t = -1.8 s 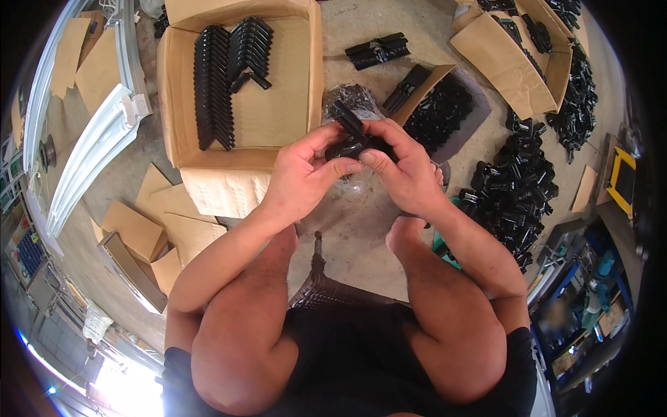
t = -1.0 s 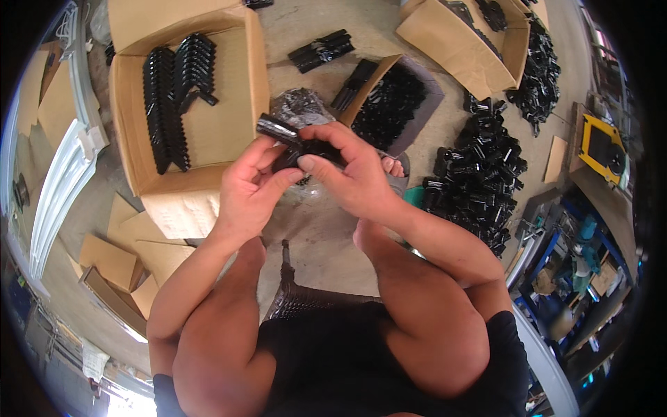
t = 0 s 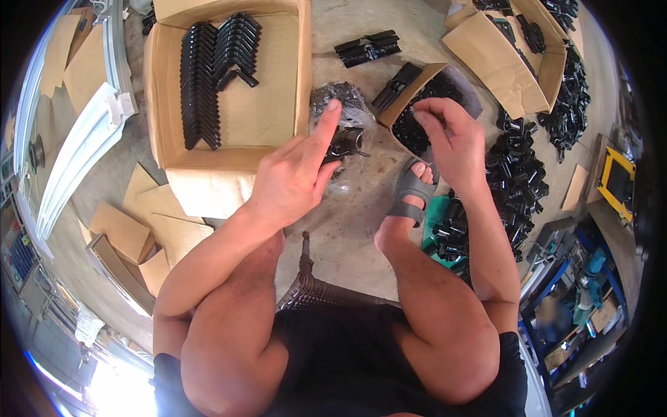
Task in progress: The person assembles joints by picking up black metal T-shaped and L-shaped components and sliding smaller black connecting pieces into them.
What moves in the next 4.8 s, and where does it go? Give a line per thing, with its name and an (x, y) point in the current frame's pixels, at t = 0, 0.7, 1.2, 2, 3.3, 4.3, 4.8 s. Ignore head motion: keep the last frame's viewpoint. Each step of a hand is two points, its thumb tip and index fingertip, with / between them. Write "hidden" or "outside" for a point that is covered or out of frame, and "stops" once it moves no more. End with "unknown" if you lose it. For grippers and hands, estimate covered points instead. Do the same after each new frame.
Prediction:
black metal T-shaped joint: (341, 144) (345, 138) (349, 142) (321, 119) hidden (344, 367) (346, 359)
left hand: (334, 165)/(333, 105) (337, 161)/(343, 103) (335, 163)/(336, 113) (305, 133)/(305, 119) unknown
right hand: (424, 118)/(422, 109) (367, 155)/(360, 145) (379, 147)/(372, 129) (341, 162)/(339, 156) (517, 308)/(524, 312) (378, 364)/(376, 359) (382, 355)/(374, 343)

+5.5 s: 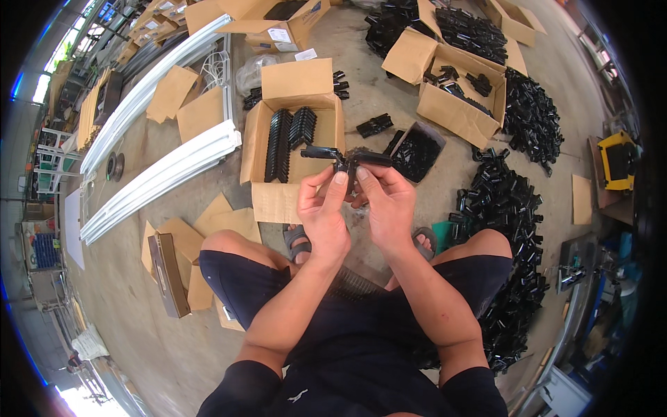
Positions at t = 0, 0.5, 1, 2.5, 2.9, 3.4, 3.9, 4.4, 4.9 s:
black metal T-shaped joint: (347, 162) (351, 160) (352, 161) (278, 161) (146, 230) (265, 108) (337, 146) stops
straight black metal clamp half: (373, 122) (373, 122) (373, 122) (373, 122) (373, 122) (373, 122) (371, 131) (352, 131) (343, 148)
left hand: (337, 177)/(333, 172) (343, 179)/(338, 172) (346, 178)/(340, 171) (266, 180)/(264, 169) (132, 254)/(133, 221) (245, 123)/(260, 101) (327, 148)/(341, 140) (337, 148)/(344, 145) (341, 159)/(347, 153)
right hand: (362, 169)/(358, 164) (364, 170)/(360, 166) (370, 168)/(364, 167) (427, 143)/(415, 152) (495, 141)/(480, 147) (388, 112)/(396, 113) (376, 133)/(377, 127) (359, 141)/(357, 127) (351, 159)/(347, 132)

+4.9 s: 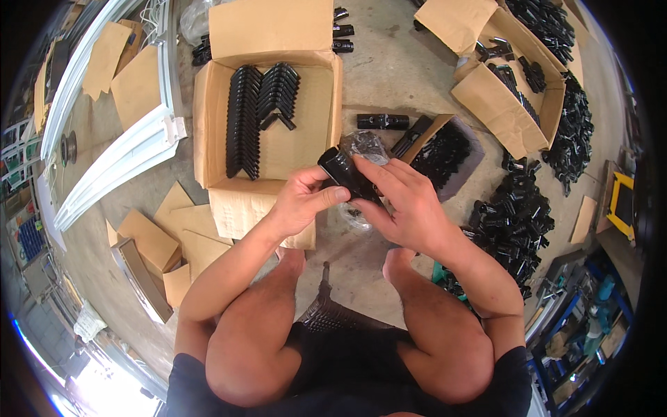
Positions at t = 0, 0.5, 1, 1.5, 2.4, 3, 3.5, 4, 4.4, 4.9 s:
black metal T-shaped joint: (343, 181) (344, 192) (338, 296) (392, 176) (392, 181) (368, 184) (355, 192) (366, 192) (368, 192) (354, 204)
straight black metal clamp half: (349, 174) (348, 186) (351, 287) (372, 181) (371, 184) (361, 161) (345, 171) (357, 176) (358, 176) (342, 191)
left hand: (344, 193)/(353, 179) (345, 209)/(353, 189) (337, 297)/(381, 289) (369, 201)/(372, 165) (360, 201)/(367, 165) (353, 184)/(358, 157) (339, 192)/(346, 167) (350, 196)/(356, 168) (352, 196)/(359, 171) (346, 195)/(357, 179)
right hand: (362, 205)/(361, 159) (364, 218)/(359, 167) (377, 300)/(334, 266) (382, 201)/(388, 155) (383, 207)/(385, 164) (357, 170)/(366, 153) (352, 178)/(359, 161) (364, 181)/(370, 164) (365, 181)/(369, 164) (376, 172)/(376, 161)

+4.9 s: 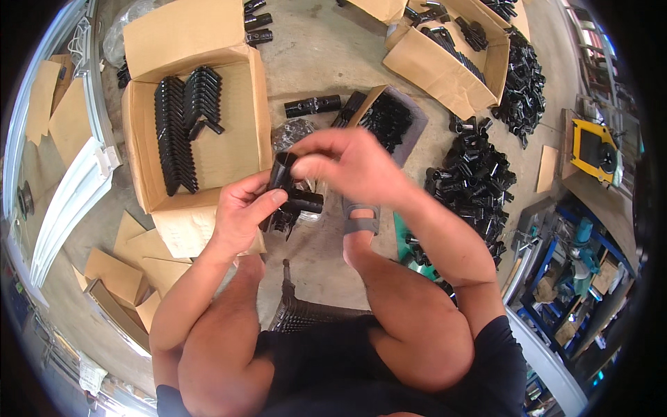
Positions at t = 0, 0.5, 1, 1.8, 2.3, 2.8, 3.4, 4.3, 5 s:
black metal T-shaped joint: (291, 199) (296, 206) (296, 199) (291, 181) (287, 174) (289, 184) (285, 185) (261, 187) (260, 181)
straight black metal clamp half: (276, 188) (285, 195) (294, 193) (286, 177) (282, 171) (285, 181) (276, 170) (249, 172) (246, 166)
left hand: (279, 192)/(291, 173) (287, 196)/(299, 185) (301, 210)/(297, 186) (285, 199)/(279, 172) (282, 200)/(279, 176) (292, 197)/(284, 168) (286, 182)/(272, 156) (239, 168)/(238, 161) (241, 170)/(235, 163)
right hand: (305, 161)/(305, 149) (366, 125)/(371, 124) (365, 132)/(363, 126) (320, 176)/(313, 163) (303, 193)/(290, 181) (317, 187)/(305, 147) (296, 165)/(288, 143) (300, 191)/(297, 185) (269, 170)/(269, 170)

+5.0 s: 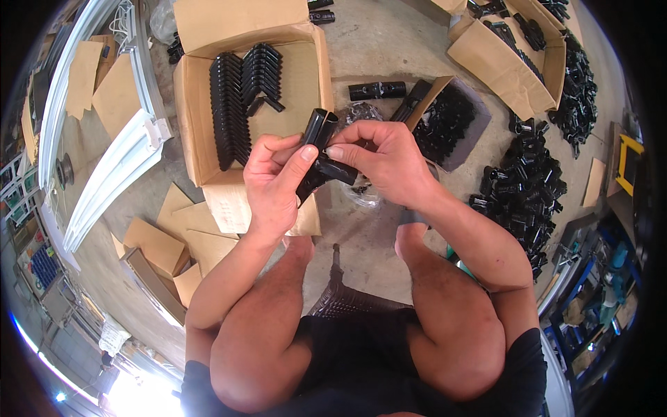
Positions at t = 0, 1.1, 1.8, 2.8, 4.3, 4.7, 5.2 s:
black metal T-shaped joint: (324, 162) (330, 166) (330, 168) (335, 170) (335, 147) (358, 142) (365, 162)
straight black metal clamp half: (311, 146) (318, 149) (319, 149) (324, 149) (319, 141) (336, 141) (335, 169)
left hand: (305, 149)/(299, 142) (315, 155)/(307, 145) (318, 156)/(310, 144) (320, 157)/(312, 146) (321, 155)/(313, 127) (341, 192)/(341, 137) (338, 187)/(348, 151)
right hand: (335, 151)/(334, 151) (340, 154)/(345, 153) (340, 160)/(345, 153) (345, 162)/(350, 153) (346, 155)/(344, 147) (379, 131)/(364, 134) (379, 146)/(368, 155)

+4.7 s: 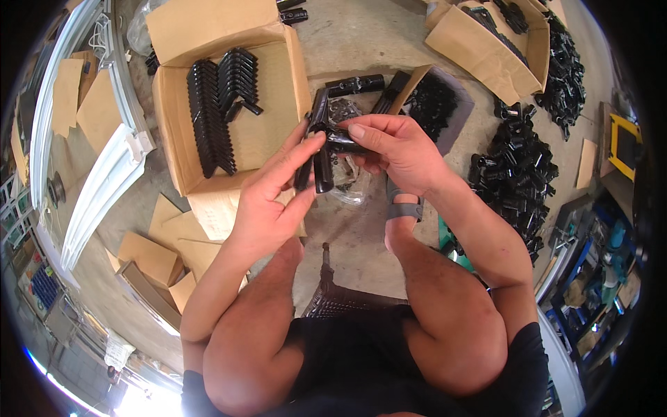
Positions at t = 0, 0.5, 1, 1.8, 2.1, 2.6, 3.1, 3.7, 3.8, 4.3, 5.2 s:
black metal T-shaped joint: (333, 141) (342, 160) (327, 164) (333, 172) (336, 180) (337, 174) (339, 180) (335, 176) (331, 180) (334, 176) (328, 166)
straight black metal clamp half: (311, 141) (312, 169) (301, 164) (318, 172) (329, 162) (326, 163) (327, 166) (326, 163) (325, 168) (330, 172) (323, 161)
left hand: (320, 192)/(314, 137) (316, 187)/(323, 151) (319, 180)/(311, 145) (328, 188)/(295, 112) (334, 187)/(325, 140) (334, 185)/(332, 158) (335, 187)/(333, 159) (330, 178)/(331, 160) (328, 183)/(328, 167) (333, 187)/(327, 160) (321, 182)/(319, 158)
right hand: (354, 127)/(340, 132) (356, 142)/(347, 152) (337, 187)/(330, 147) (333, 192)/(329, 158) (338, 169)/(334, 145) (337, 164)/(335, 143) (339, 164)/(333, 144) (341, 164)/(335, 150) (368, 148)/(363, 140) (423, 107)/(420, 100) (347, 174)/(334, 161)

